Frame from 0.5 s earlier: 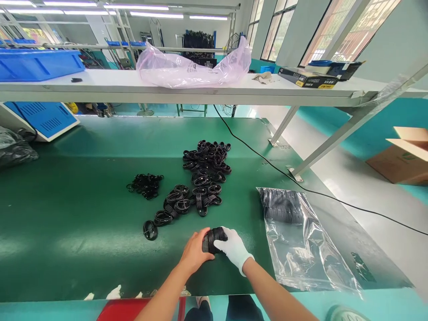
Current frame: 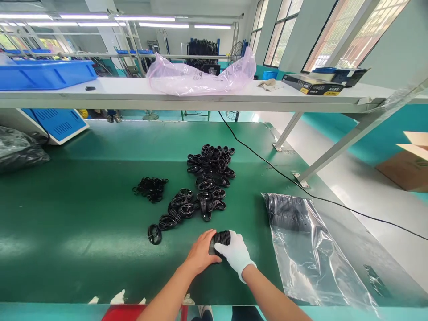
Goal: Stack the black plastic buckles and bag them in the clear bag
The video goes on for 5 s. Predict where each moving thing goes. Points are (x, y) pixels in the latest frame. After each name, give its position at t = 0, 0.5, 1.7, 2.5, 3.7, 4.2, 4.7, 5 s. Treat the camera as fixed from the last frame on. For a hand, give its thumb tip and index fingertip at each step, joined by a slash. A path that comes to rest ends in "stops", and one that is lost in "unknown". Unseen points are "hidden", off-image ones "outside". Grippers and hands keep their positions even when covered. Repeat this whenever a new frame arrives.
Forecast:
black oval plastic buckle: (187, 210) (198, 232) (212, 242) hidden hidden hidden hidden hidden
small bunch of black plastic buckles: (175, 215) (175, 215) (175, 215) (171, 215) (207, 247) hidden hidden hidden
left hand: (218, 258)/(216, 230) (199, 240)/(198, 241) (216, 258)/(214, 231) (177, 220)/(173, 212) (209, 261)/(209, 233) (209, 259)/(210, 231) (213, 260)/(209, 235) (211, 260)/(208, 235)
right hand: (219, 244)/(225, 235) (219, 245)/(225, 235) (224, 241)/(229, 230) (217, 244)/(228, 231) (219, 245)/(228, 232) (216, 244)/(234, 227) (220, 239)/(230, 224) (218, 241)/(231, 223)

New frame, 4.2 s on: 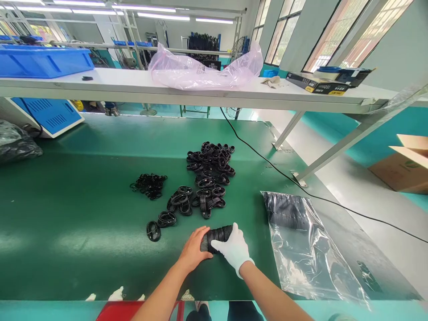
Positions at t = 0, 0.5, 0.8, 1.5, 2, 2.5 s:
stack of black plastic buckles: (219, 238) (218, 239) (220, 238) (217, 233) (274, 253) hidden
clear plastic bag: (308, 246) (308, 246) (308, 246) (308, 246) (308, 246) (318, 242)
left hand: (209, 255)/(210, 227) (213, 256)/(209, 231) (211, 256)/(208, 232) (206, 249)/(206, 230) (263, 258)/(263, 235) (297, 262)/(302, 267)
right hand: (216, 241)/(234, 224) (220, 235)/(230, 221) (218, 237)/(231, 220) (212, 242)/(230, 219) (268, 264)/(292, 245) unknown

